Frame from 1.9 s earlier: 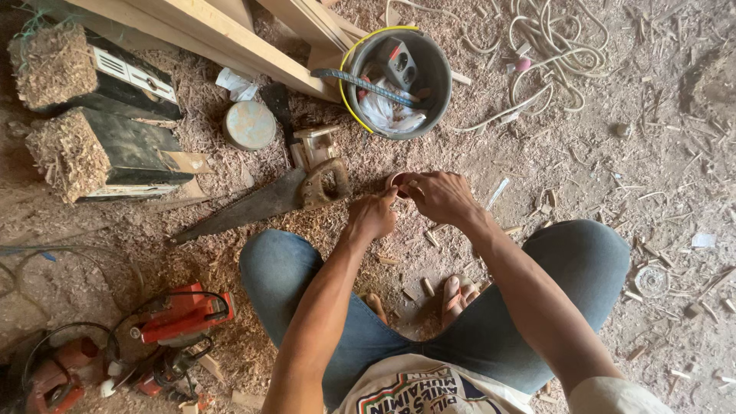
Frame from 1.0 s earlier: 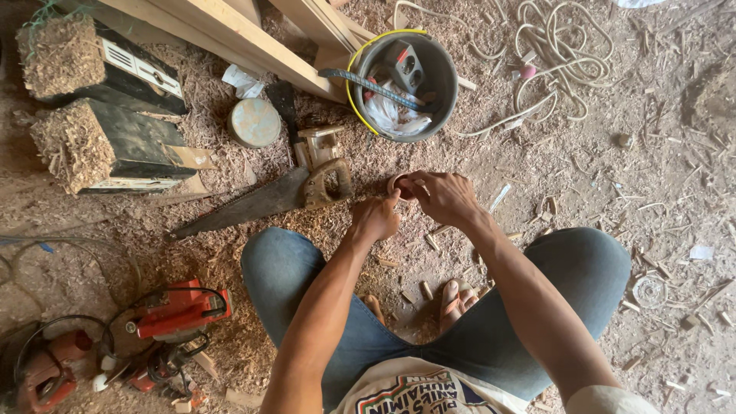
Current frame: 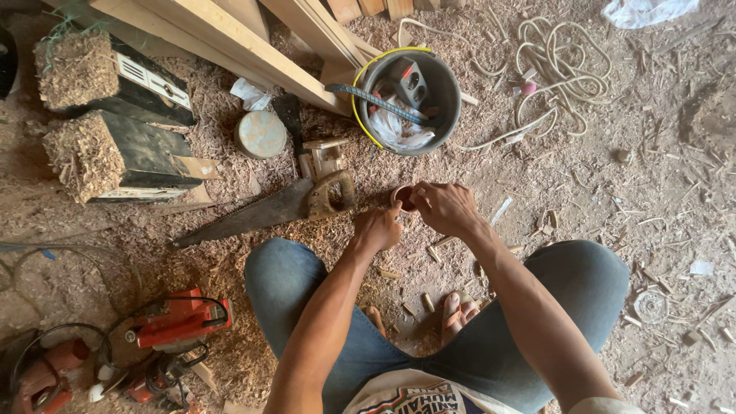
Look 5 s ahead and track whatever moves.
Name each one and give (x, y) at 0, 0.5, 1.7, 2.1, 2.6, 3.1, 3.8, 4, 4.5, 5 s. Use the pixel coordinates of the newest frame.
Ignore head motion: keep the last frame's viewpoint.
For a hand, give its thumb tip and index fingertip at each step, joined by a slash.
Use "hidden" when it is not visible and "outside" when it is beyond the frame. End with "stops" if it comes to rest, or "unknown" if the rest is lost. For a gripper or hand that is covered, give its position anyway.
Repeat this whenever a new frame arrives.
blue hooked rebar crowbar: (379, 102) (379, 102) (369, 98) (527, 133) (456, 186) (414, 162) stops
red plastic bag: hidden hidden hidden hidden hidden hidden (392, 76) (385, 72) (447, 43) (490, 186)
left hand: (389, 221)/(394, 201) (389, 218)/(394, 201) (390, 218)/(392, 193) (392, 216)/(394, 198) (393, 222)/(394, 217) stops
right hand: (417, 195)/(418, 198) (417, 191)/(415, 197) (381, 108)/(388, 104) (533, 108)/(528, 116) (450, 183)/(451, 189) (397, 103)/(393, 92) (394, 70)/(391, 74) (407, 42)/(397, 42) outside (513, 164)/(510, 159)

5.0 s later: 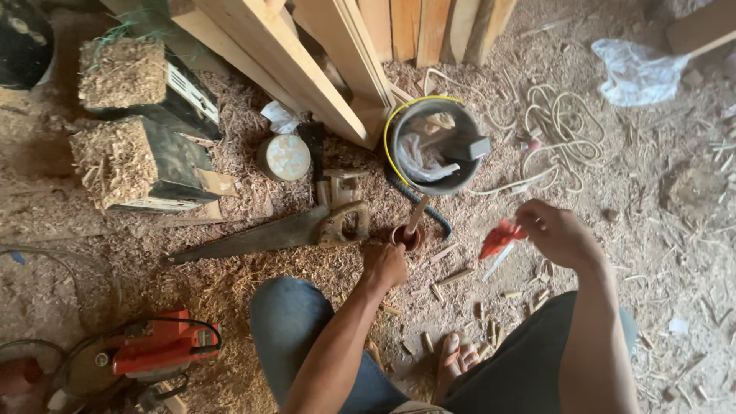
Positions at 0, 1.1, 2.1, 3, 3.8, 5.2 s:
red plastic bag: (500, 239) (393, 290) (364, 286) (359, 277) (350, 276) (361, 277)
left hand: (398, 258)/(396, 260) (369, 288)/(379, 286) (359, 283)/(359, 289) (334, 263)/(333, 261) (331, 261)/(327, 250) (336, 265)/(339, 273)
right hand: (525, 222)/(521, 217) (398, 291)/(395, 287) (370, 281)/(373, 284) (384, 275)/(381, 274) (365, 274)/(365, 279) (364, 292)/(369, 302)

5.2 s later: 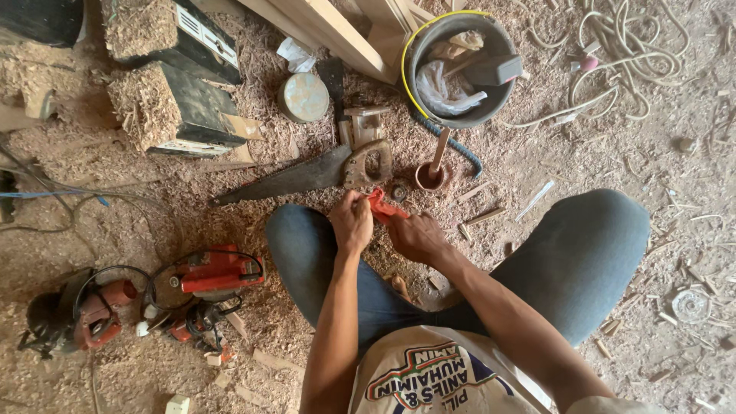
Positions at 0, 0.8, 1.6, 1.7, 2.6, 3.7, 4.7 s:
flat wooden stirring stick: (439, 151) (439, 151) (439, 151) (443, 145) (455, 193) (460, 192) (444, 178)
left hand: (360, 198)/(363, 207) (381, 200)/(377, 209) (357, 200)/(359, 197) (359, 201)/(359, 199) (373, 198)/(374, 194) (372, 197)/(366, 186) (440, 185)/(429, 160)
right hand: (389, 225)/(395, 235) (388, 216)/(390, 212) (390, 216)/(394, 215) (426, 167)/(432, 171) (466, 185)/(452, 191) (479, 183)/(462, 189) (451, 172)/(451, 171)

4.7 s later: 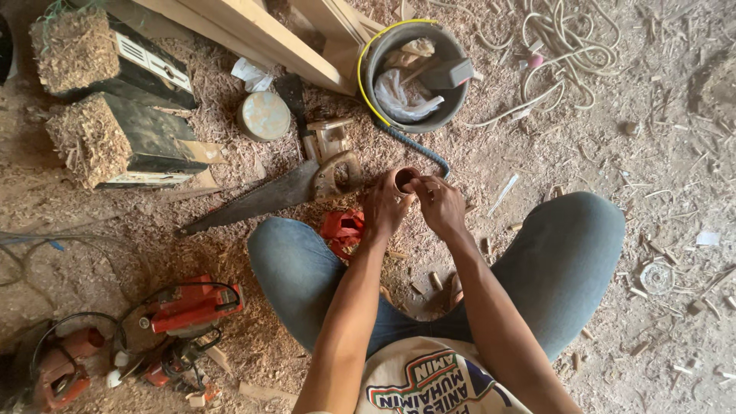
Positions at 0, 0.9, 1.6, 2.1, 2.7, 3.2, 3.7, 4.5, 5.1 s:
small reddish-brown cup: (406, 181) (416, 176) (419, 180) (397, 185) (374, 200) (394, 204) (401, 190) stops
flat wooden stirring stick: (412, 186) hidden hidden (408, 189) (481, 186) (455, 199) (415, 182) stops
red plastic bag: (343, 229) (343, 229) (343, 229) (343, 229) (343, 229) (343, 229) (343, 229) (346, 247) (356, 221)
left hand: (409, 194)/(395, 171) (418, 194)/(408, 163) (420, 195)/(414, 169) (401, 198)/(385, 170) (387, 208)/(353, 187) (403, 214)/(377, 190) (406, 199)/(389, 176) (332, 277)/(337, 227) (319, 205)/(345, 201)
right hand: (417, 181)/(417, 179) (420, 177)/(421, 176) (416, 185)/(418, 176) (423, 184)/(415, 185) (519, 177)/(499, 183) (468, 188)/(453, 193) (424, 240)/(442, 236) (353, 266)/(347, 259) (369, 196)/(372, 214)

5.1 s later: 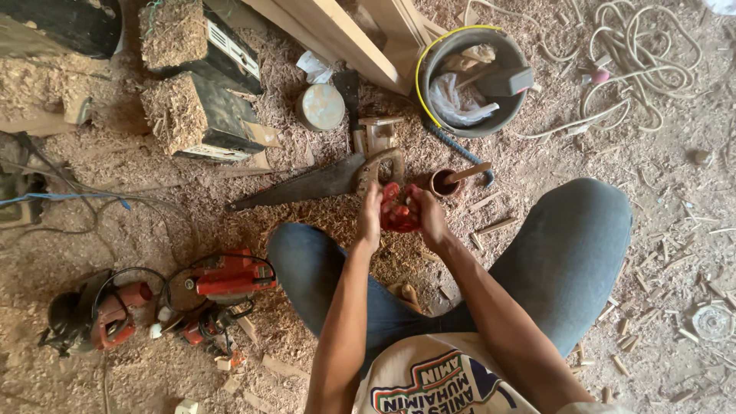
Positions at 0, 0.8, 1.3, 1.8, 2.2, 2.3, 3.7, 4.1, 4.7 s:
red plastic bag: (399, 209) (409, 219) (400, 219) (399, 217) (396, 221) (392, 219) (400, 220) (396, 186) (473, 63)
yellowish plastic bag: (474, 56) (474, 56) (474, 56) (474, 56) (474, 56) (474, 56) (478, 49) (569, 21) (552, 188)
left hand: (367, 188)/(391, 189) (400, 199)/(403, 197) (396, 196)/(400, 191) (397, 199)/(400, 200) (366, 190)/(365, 193) (366, 186)/(366, 188) (393, 221)/(392, 221) (406, 173)/(418, 165) (473, 121)/(467, 94)
right hand: (415, 188)/(416, 206) (412, 192)/(411, 196) (398, 217)/(396, 210) (399, 218)/(404, 213) (402, 252)/(403, 249) (404, 254)/(408, 249) (509, 14)/(501, 22) (676, 0)/outside (580, 168)/(574, 168)

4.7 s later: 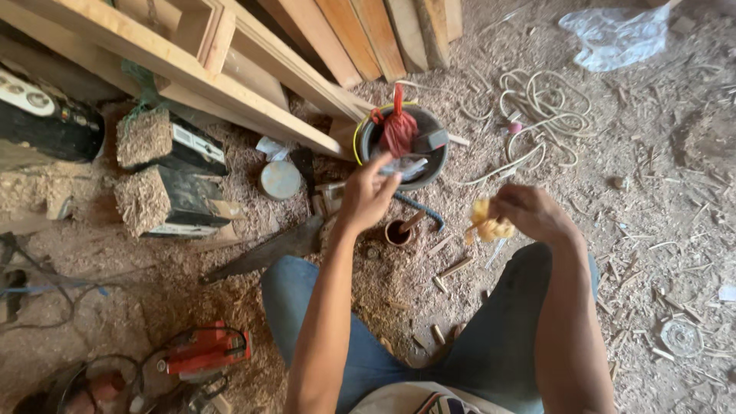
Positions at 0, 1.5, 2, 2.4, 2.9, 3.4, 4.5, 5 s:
yellowish plastic bag: (491, 222) (363, 258) (368, 260) (363, 258) (361, 259) (356, 261) stops
left hand: (397, 175)/(390, 155) (340, 261)/(338, 262) (355, 269)/(352, 259) (346, 259)/(345, 260) (335, 256)/(335, 255) (334, 261)/(335, 258) (325, 250)/(323, 255) (342, 264)/(337, 265)
right hand: (496, 202)/(494, 203) (388, 257)/(387, 262) (379, 254)/(380, 259) (367, 258)/(370, 261) (370, 265)/(375, 268) (370, 261)/(374, 267) (376, 263)/(372, 262) (352, 269)/(356, 263)

